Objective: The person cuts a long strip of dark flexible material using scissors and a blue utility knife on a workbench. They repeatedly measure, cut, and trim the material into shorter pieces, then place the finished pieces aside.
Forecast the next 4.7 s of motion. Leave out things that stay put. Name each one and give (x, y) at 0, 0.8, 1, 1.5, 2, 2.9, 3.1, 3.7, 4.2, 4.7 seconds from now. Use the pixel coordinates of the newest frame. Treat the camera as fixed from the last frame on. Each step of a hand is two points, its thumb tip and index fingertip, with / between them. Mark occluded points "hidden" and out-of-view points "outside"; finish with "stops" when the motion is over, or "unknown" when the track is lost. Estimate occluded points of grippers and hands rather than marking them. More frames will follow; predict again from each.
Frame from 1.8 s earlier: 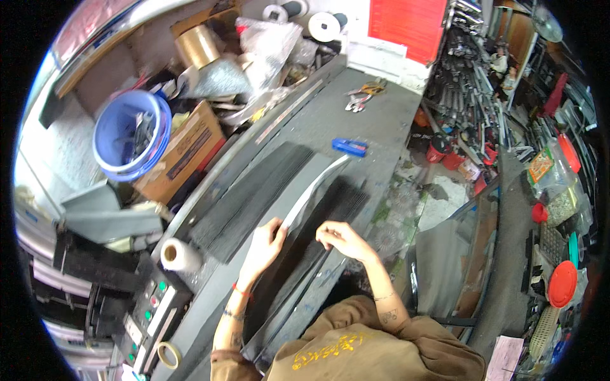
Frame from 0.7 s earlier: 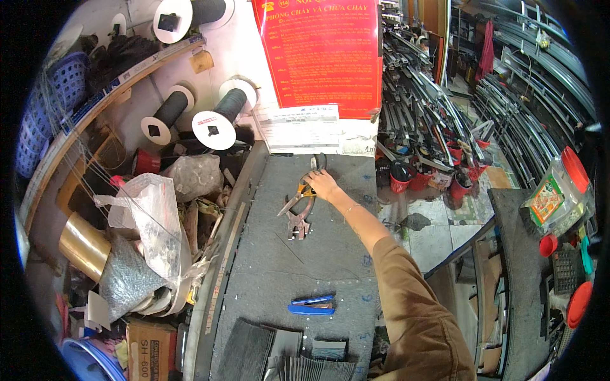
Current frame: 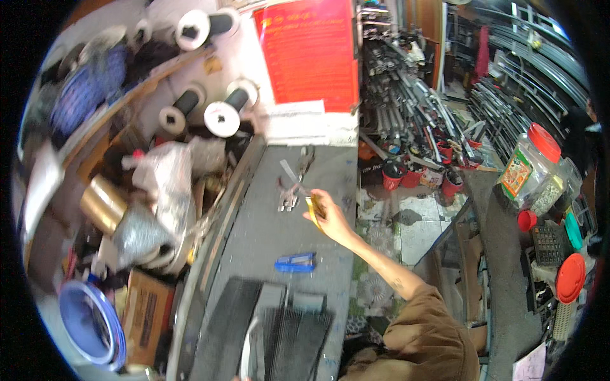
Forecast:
yellow-handled scissors: (307, 195) outside outside outside outside outside outside outside outside outside
long dark pleated mesh with grey edge strip: (289, 348) outside outside outside outside outside outside outside outside outside
left hand: (245, 377)/outside outside outside outside outside/(274, 380) outside outside outside outside/(263, 380) outside
right hand: (309, 215)/(313, 193) outside/(302, 380) outside outside outside outside outside outside outside/(279, 373) outside

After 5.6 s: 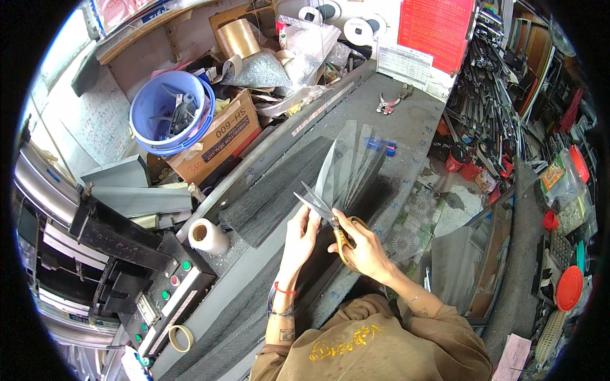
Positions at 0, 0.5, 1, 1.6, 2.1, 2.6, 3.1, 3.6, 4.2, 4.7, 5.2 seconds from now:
yellow-handled scissors: (335, 222) (364, 201) (378, 205) (341, 220) (343, 221) (356, 215) (339, 222) (341, 225) (347, 221) (360, 214) (344, 220)
long dark pleated mesh with grey edge strip: (319, 250) (324, 255) (326, 249) (319, 251) (319, 253) (322, 259) (317, 267) (319, 264) (323, 263) (323, 260) (318, 262)
left hand: (318, 214)/(321, 207) (319, 215)/(322, 205) (321, 212)/(320, 202) (319, 214)/(323, 208) (321, 215)/(325, 215) (333, 220)/(328, 215) (327, 222)/(322, 211) (329, 220)/(325, 212) (330, 218)/(328, 212) (325, 215)/(325, 208) (324, 213)/(320, 207)
right hand: (336, 243)/(337, 208) (393, 212)/(349, 194) (366, 235)/(383, 189) (343, 243)/(342, 205) (343, 244)/(343, 205) (338, 247)/(361, 199) (330, 249)/(344, 208) (339, 245)/(344, 209) (346, 234)/(344, 208) (351, 234)/(356, 197) (328, 247)/(349, 202)

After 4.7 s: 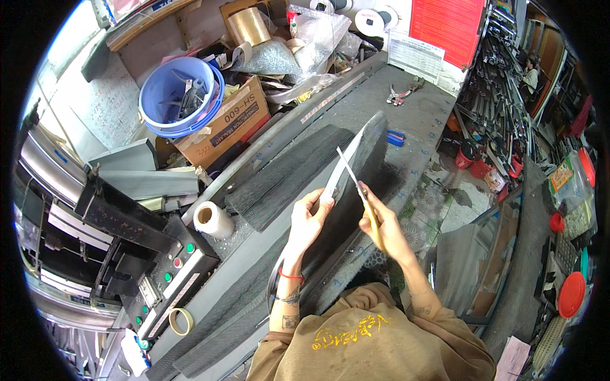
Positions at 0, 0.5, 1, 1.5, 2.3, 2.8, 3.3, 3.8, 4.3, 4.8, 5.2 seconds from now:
yellow-handled scissors: (365, 200) (349, 205) (343, 204) (348, 205) (423, 143) (420, 137) stops
blue stapler: (394, 138) (394, 138) (394, 138) (394, 138) (394, 138) (394, 138) (394, 138) (394, 138) (385, 137) (360, 125) (331, 140)
long dark pleated mesh with grey edge strip: (327, 246) (322, 248) (322, 250) (323, 249) (326, 208) (333, 205) (333, 215) (340, 207) (337, 211) (343, 222) (340, 219)
left hand: (331, 200)/(331, 194) (329, 198)/(326, 193) (330, 201)/(328, 194) (329, 199)/(326, 190) (293, 190)/(293, 173) (312, 197)/(308, 174) (336, 197)/(322, 199) (336, 193)/(321, 199) (336, 184)/(326, 190) (344, 187)/(333, 193) (338, 182)/(329, 187)
right hand: (355, 220)/(362, 184) (332, 232)/(355, 187) (331, 228)/(349, 184) (343, 220)/(345, 187) (419, 149)/(427, 135) (337, 158)/(326, 143) (344, 165)/(346, 159) (341, 163)/(345, 157) (381, 145)/(386, 129) (353, 120)/(349, 126) (322, 144)/(323, 146)

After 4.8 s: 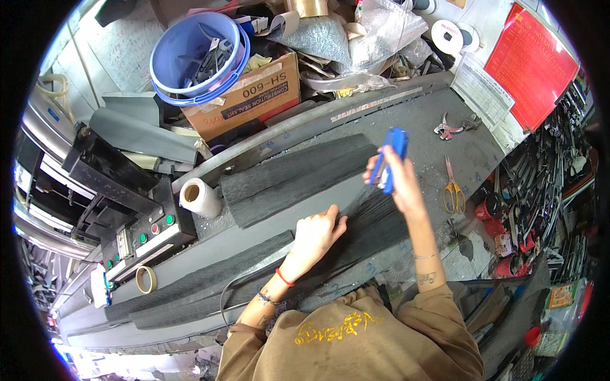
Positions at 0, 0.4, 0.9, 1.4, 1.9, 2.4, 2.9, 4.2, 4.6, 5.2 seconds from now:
blue stapler: (392, 160) (350, 168) (335, 171) (333, 173) (330, 172) (395, 134) (415, 152) stops
long dark pleated mesh with grey edge strip: (329, 255) (326, 252) (324, 259) (326, 256) (326, 254) (298, 258) (293, 269) (308, 264) (323, 240) (353, 207)
left hand: (345, 218)/(331, 220) (341, 212)/(330, 213) (343, 212)/(330, 215) (343, 212)/(330, 216) (342, 213)/(330, 214) (302, 236)/(283, 223) (309, 279)/(287, 246) (379, 293)/(380, 287) (316, 239)/(303, 231) (275, 226)/(265, 226)
right hand: (386, 150)/(379, 154) (337, 168)/(340, 167) (322, 173)/(330, 174) (321, 175)/(329, 178) (318, 174)/(324, 180) (383, 139)/(399, 132) (343, 253)/(328, 211) (383, 230)/(369, 213) (407, 194)/(391, 180) (424, 171)/(415, 154)

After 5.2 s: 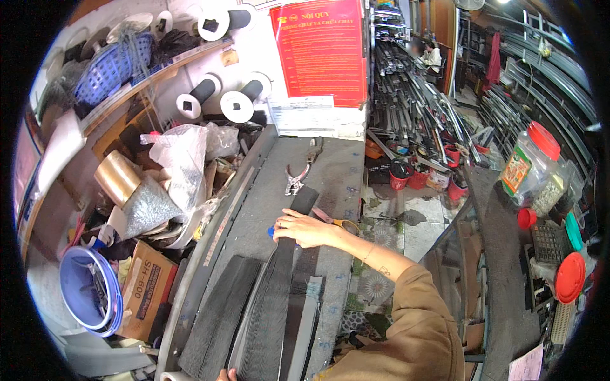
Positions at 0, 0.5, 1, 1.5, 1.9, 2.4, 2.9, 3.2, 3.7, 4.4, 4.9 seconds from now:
long dark pleated mesh with grey edge strip: (269, 319) (276, 313) (271, 327) (261, 328) (268, 333) (283, 328) (282, 321) (282, 319) (282, 319) (281, 325) (277, 351)
left hand: (234, 371)/(230, 374) outside outside outside outside (259, 367)/(254, 369) (258, 365)/(254, 367) (257, 366)/(253, 367) (258, 366)/(255, 368) (257, 365)/(253, 369) (261, 363)/(258, 365)
right hand: (299, 240)/(279, 238) (315, 220)/(296, 210) (253, 329)/(241, 321) (227, 366)/(233, 360) (234, 371)/(236, 365) (244, 313)/(242, 305) (257, 293)/(258, 289) (255, 292)/(258, 287) (257, 292)/(259, 288) (262, 258)/(264, 244) (268, 229)/(272, 219)

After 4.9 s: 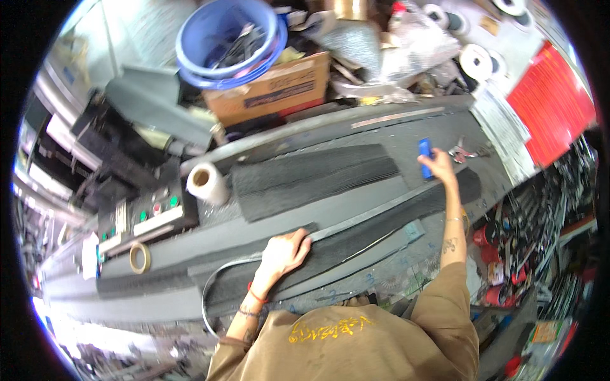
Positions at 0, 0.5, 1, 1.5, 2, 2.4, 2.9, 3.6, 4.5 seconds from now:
blue stapler: (426, 158) (342, 192) (343, 209) (361, 190) (333, 196) (327, 194) (323, 200) (323, 193) (306, 230)
long dark pleated mesh with grey edge strip: (334, 246) (334, 250) (334, 252) (341, 247) (338, 250) (338, 251) (338, 251) (336, 251) (352, 233)
left hand: (310, 241)/(302, 239) (318, 246)/(303, 243) (330, 244)/(311, 238) (335, 236)/(326, 233) (336, 236)/(328, 231) (337, 234)/(329, 230) (336, 236)/(328, 230) (333, 234)/(325, 228) (248, 267)/(239, 263)
right hand: (420, 158)/(426, 155) (340, 196)/(338, 191) (345, 220)/(352, 206) (357, 185)/(355, 188) (329, 195)/(334, 200) (325, 195)/(331, 200) (319, 197)/(326, 205) (316, 195)/(325, 201) (289, 233)/(302, 227)

